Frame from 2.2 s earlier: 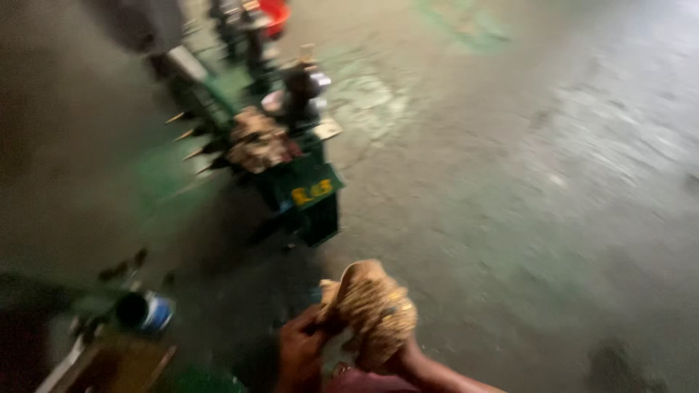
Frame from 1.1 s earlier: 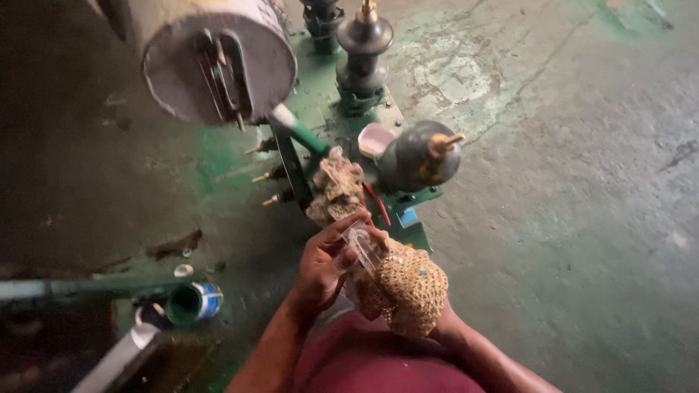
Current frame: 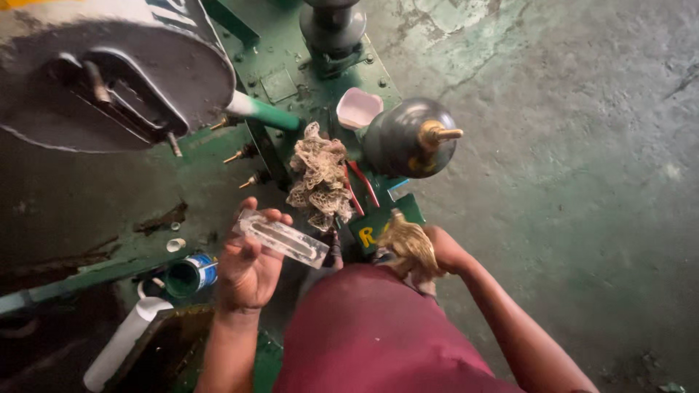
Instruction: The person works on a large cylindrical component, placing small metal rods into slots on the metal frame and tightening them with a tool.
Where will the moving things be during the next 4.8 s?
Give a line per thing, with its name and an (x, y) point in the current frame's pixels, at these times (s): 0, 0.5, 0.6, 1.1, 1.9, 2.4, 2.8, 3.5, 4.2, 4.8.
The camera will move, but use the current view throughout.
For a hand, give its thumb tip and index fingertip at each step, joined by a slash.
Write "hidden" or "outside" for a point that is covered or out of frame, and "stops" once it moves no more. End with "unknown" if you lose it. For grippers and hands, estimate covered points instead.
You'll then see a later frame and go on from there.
clear oblong gauge glass: (282, 238) (278, 245) (272, 238) (250, 245) (117, 173) (203, 184) (315, 183) (323, 197) (323, 193) (303, 117)
tan mesh rag: (408, 251) (373, 211) (372, 210) (381, 225) (475, 227) stops
left hand: (251, 248)/(253, 204) (243, 255)/(236, 215) (236, 258)/(229, 217) (217, 272)/(200, 226) (148, 155)/(78, 146) (231, 174)/(174, 160) (297, 174)/(294, 158) (303, 181)/(300, 159) (306, 187)/(302, 163) (286, 128)/(272, 99)
right hand: (406, 253)/(405, 242) (377, 204)/(380, 202) (377, 207)/(384, 205) (409, 217)/(407, 212) (359, 228)/(360, 221) (258, 204)/(259, 193) (338, 203)/(336, 184) (338, 209)/(334, 201) (331, 208)/(335, 204) (326, 134)/(324, 123)

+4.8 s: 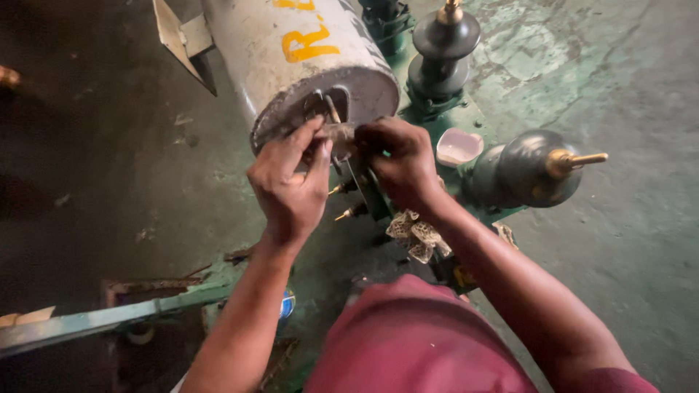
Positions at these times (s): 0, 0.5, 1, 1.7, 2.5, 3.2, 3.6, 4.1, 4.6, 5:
clear oblong gauge glass: (340, 139) (323, 129) (314, 117) (319, 111) (318, 110) (323, 113) (321, 114) (320, 117) (324, 111) (325, 114)
left hand: (325, 146)/(316, 122) (302, 117)/(293, 89) (286, 103)/(278, 75) (288, 97)/(280, 74) (289, 98)/(281, 76) (300, 103)/(288, 79) (297, 108)/(286, 82) (298, 114)/(287, 85) (303, 114)/(293, 85) (300, 118)/(292, 89)
right hand: (358, 154)/(356, 144) (337, 126)/(339, 120) (316, 129)/(327, 120) (321, 129)/(325, 118) (325, 135)/(326, 120) (326, 136)/(327, 117) (328, 138)/(327, 120) (330, 138)/(330, 118) (331, 142)/(329, 119) (333, 143)/(332, 125)

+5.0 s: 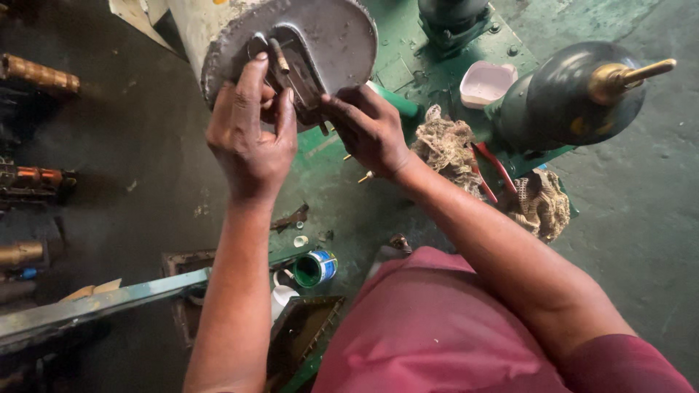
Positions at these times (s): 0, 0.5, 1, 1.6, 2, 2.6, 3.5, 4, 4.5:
clear oblong gauge glass: (297, 81) (300, 81) (298, 91) (291, 91) (293, 99) stops
pale beige lace rag: (446, 150) (446, 150) (446, 150) (446, 150) (446, 150) (435, 167) (366, 264) (381, 288) (431, 221)
slotted metal cover plate: hidden hidden hidden hidden hidden hidden (424, 165) (430, 159) (511, 222)
left hand: (285, 91)/(261, 58) (288, 92)/(267, 62) (291, 105)/(267, 75) (284, 102)/(273, 82) (294, 139)/(284, 125) (352, 281)/(344, 270) (359, 267)/(363, 260) (373, 292)/(375, 294) (435, 249)/(430, 225)
right hand: (332, 115)/(324, 94) (340, 120)/(325, 103) (333, 137)/(314, 99) (356, 127)/(343, 110) (430, 178)/(428, 168) (445, 177)/(460, 157) (406, 223)/(412, 212) (418, 181)/(436, 167) (508, 237)/(501, 213)

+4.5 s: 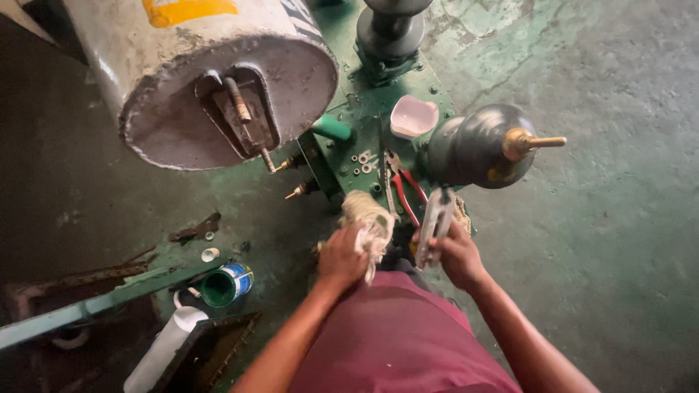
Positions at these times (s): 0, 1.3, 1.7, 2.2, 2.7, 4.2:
pale beige lace rag: (368, 227) (407, 216) stops
slotted metal cover plate: (435, 227) (300, 175) (272, 111) (271, 101) (278, 104) (359, 109)
left hand: (363, 249)/(359, 226) (361, 252)/(350, 224) (287, 201)/(258, 173) (291, 171)/(254, 145) (271, 156)/(262, 151) (301, 101)/(393, 59)
right hand: (430, 241)/(424, 218) (286, 199)/(318, 147) (257, 147)/(299, 100) (244, 129)/(304, 79) (259, 132)/(312, 83) (308, 146)/(361, 125)

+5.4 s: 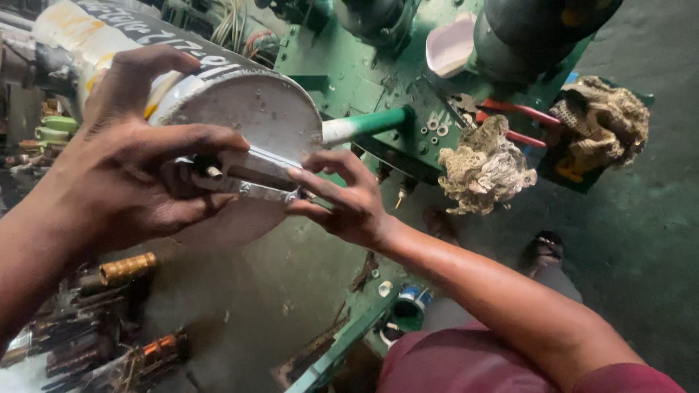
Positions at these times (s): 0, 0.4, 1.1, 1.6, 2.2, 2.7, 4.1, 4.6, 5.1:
slotted metal cover plate: (249, 175) (250, 168) (257, 182) (258, 184) (252, 182) (257, 184) (260, 185) (245, 182) (251, 189)
small metal washer: (442, 130) (442, 130) hidden hidden (328, 202) (325, 204) (311, 201) (302, 205) (302, 205)
small metal hex nut: hidden hidden hidden hidden hidden (422, 158) (422, 158) (422, 158) (396, 162)
left hand: (211, 206)/(232, 146) (210, 200)/(221, 130) (213, 216)/(232, 149) (216, 214)/(235, 152) (210, 214)/(226, 149) (217, 212)/(234, 153) (215, 214)/(233, 157) (207, 217)/(221, 148) (211, 219)/(229, 158)
right hand: (294, 212)/(294, 174) (433, 166)/(436, 155) (438, 126)/(441, 129) (446, 128)/(446, 128) (335, 210)/(338, 200) (328, 219)/(334, 206) (310, 207)/(314, 188) (426, 137)/(427, 136) (416, 156)/(414, 153)

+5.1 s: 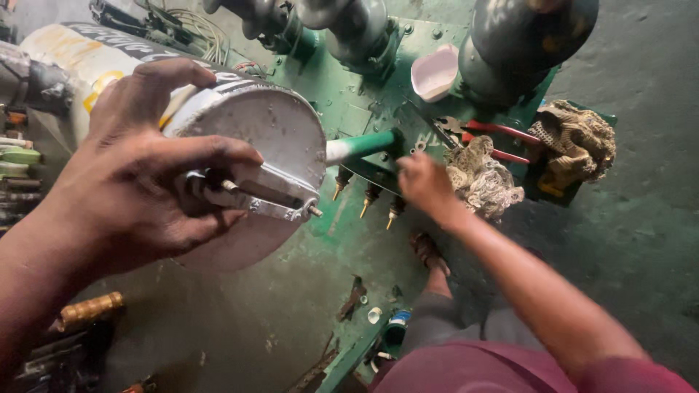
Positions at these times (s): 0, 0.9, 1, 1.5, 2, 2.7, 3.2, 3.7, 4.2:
small metal hex nut: (402, 163) (299, 245) (295, 248) (310, 248) (314, 238) (293, 244) (283, 248) (291, 243) (293, 253)
right hand: (402, 172)/(401, 170) (320, 227)/(322, 212) (319, 227)/(323, 210) (311, 217)/(332, 218) (319, 225)/(326, 209) (310, 212)/(330, 220) (309, 221)/(326, 211) (307, 219)/(323, 212) (301, 212)/(321, 212)

